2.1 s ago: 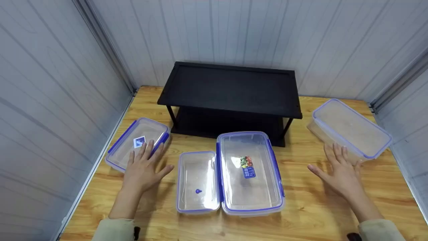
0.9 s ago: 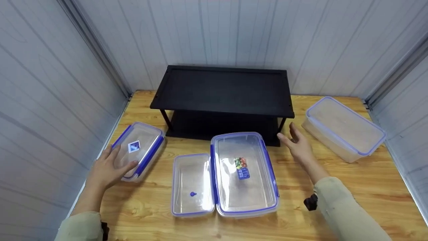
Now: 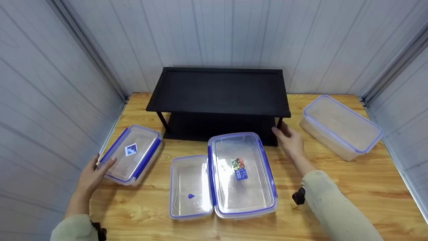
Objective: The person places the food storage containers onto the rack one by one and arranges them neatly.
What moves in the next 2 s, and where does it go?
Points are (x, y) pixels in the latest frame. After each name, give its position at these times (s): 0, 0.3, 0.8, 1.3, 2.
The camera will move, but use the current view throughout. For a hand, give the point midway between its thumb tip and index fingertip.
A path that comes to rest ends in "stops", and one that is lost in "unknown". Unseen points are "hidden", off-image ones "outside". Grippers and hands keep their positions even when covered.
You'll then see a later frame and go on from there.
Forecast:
left hand: (103, 154) (97, 154) (96, 153) (95, 156) (105, 168)

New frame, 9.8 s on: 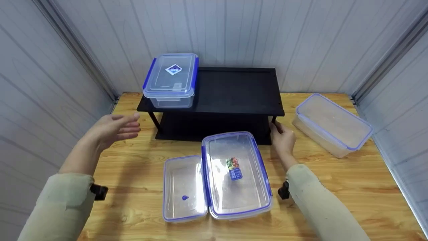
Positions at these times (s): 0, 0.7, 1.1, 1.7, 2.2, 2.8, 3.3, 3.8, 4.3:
small clear container with blue vent: (185, 189) (185, 189) (185, 189) (185, 189) (185, 189) (184, 188) (179, 187) (169, 179) (170, 162)

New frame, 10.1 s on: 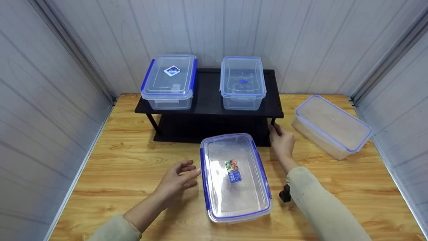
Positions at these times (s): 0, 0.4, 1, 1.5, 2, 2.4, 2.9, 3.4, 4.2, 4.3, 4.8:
large clear container with colorful label: (235, 177) (235, 177) (235, 177) (235, 176) (234, 177) (230, 176) (219, 173) (207, 161) (190, 148) (189, 146) (189, 139)
left hand: (194, 165) (201, 175) (209, 190) (210, 192) (210, 190) (205, 188) (194, 183) (181, 172) (165, 158) (165, 156) (164, 146)

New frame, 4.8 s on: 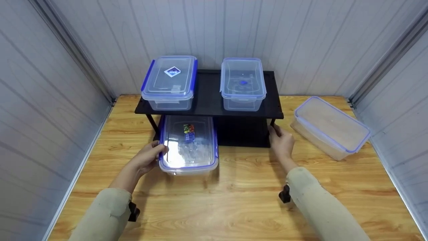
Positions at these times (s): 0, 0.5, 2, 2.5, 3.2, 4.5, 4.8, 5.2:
large clear container with colorful label: (189, 139) (187, 133) (185, 131) (185, 130) (184, 124) stops
left hand: (164, 147) (163, 141) (157, 147) (161, 147) (159, 134) (160, 128) (157, 130) (151, 131)

